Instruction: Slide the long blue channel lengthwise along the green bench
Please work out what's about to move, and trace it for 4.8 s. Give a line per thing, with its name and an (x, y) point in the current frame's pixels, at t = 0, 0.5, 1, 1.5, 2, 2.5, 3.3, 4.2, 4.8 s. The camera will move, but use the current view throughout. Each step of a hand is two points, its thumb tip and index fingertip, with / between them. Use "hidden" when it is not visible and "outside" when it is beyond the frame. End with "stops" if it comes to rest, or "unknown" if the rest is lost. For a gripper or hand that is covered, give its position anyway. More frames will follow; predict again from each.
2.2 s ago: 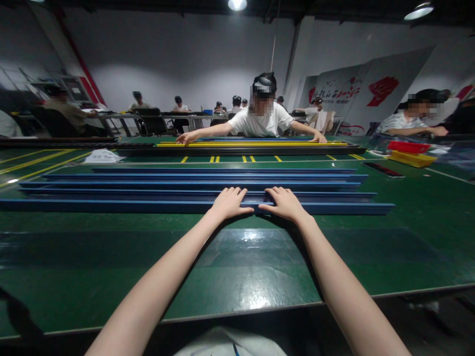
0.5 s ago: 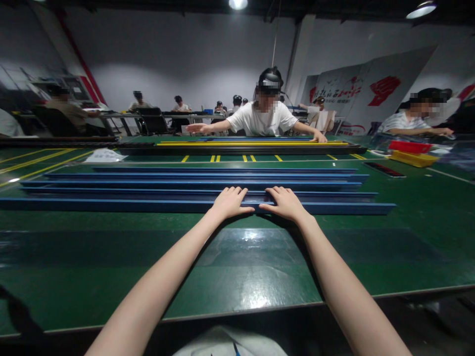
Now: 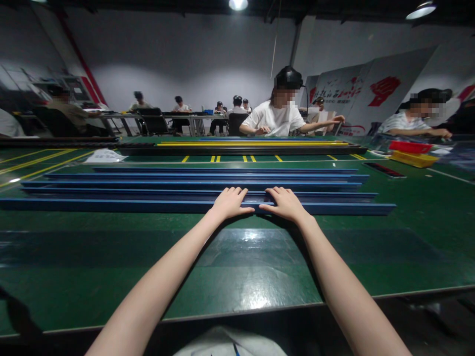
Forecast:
left hand: (254, 210)/(247, 190) (253, 210)/(246, 190) (253, 210)/(246, 190) (253, 210)/(246, 191) (254, 210)/(246, 190) (253, 210)/(247, 190) (253, 210)/(247, 190) (242, 214)/(239, 192) (240, 215)/(239, 194)

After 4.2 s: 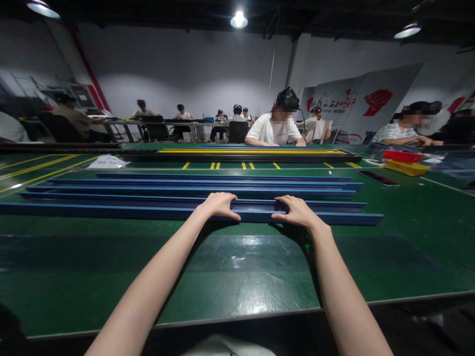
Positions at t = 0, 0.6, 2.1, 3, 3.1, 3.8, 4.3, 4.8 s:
long blue channel: (190, 210) (188, 210) (167, 210) (167, 210) (166, 210) (168, 209) (161, 211) (158, 209)
left hand: (240, 220)/(238, 199) (238, 222)/(238, 201) (217, 220)/(225, 199) (243, 220)/(239, 198) (243, 220)/(240, 198) (242, 219)/(239, 201) (232, 221)/(232, 200) (228, 220)/(229, 199)
right hand: (272, 215)/(274, 199) (268, 214)/(269, 201) (266, 216)/(271, 203) (263, 215)/(270, 203) (263, 215)/(271, 202) (263, 214)/(270, 200) (254, 215)/(262, 203) (249, 215)/(259, 203)

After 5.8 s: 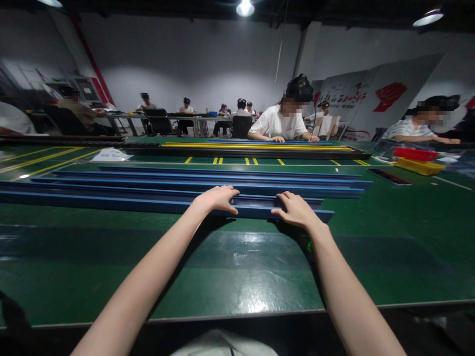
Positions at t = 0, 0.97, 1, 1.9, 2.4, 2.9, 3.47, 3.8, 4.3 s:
long blue channel: (159, 203) (148, 201) (147, 201) (144, 201) (145, 202) (149, 202) stops
left hand: (236, 214)/(240, 193) (239, 215)/(242, 195) (239, 215)/(243, 195) (241, 215)/(243, 195) (242, 214)/(244, 194) (244, 213)/(245, 194) (250, 209)/(246, 192) stops

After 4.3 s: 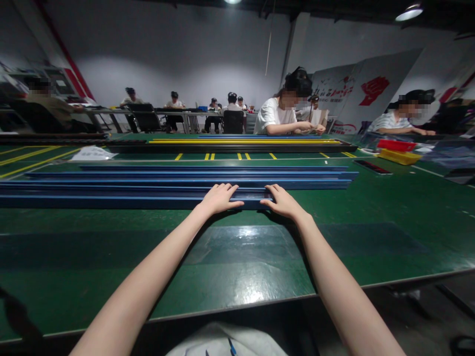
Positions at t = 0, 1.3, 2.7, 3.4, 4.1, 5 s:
long clear plastic sleeve: (215, 245) (215, 245) (215, 245) (189, 198) (172, 188) (161, 198)
left hand: (242, 203)/(238, 187) (252, 211)/(247, 210) (241, 228)/(241, 228) (239, 192)/(236, 194) (232, 176)/(231, 180) (243, 194)/(241, 195)
right hand: (261, 200)/(264, 188) (260, 202)/(264, 189) (260, 202)/(263, 188) (255, 192)/(253, 183) (245, 200)/(246, 187) (258, 190)/(259, 186)

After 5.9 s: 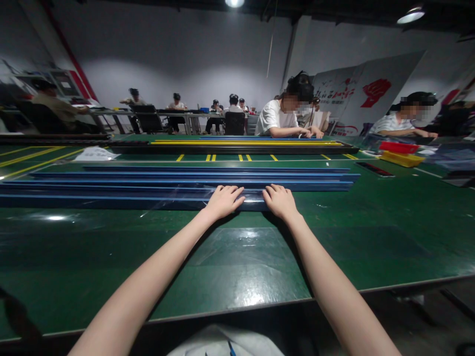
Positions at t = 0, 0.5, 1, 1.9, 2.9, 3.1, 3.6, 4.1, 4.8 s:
long clear plastic sleeve: (154, 200) (149, 201) (149, 201) (140, 201) stops
right hand: (264, 192)/(266, 190) (249, 197)/(250, 188) (256, 193)/(256, 189) (249, 196)/(249, 189) (249, 198)/(250, 189) (250, 196)/(251, 189) (263, 193)/(264, 194) (253, 195)/(253, 191) (253, 198)/(253, 190)

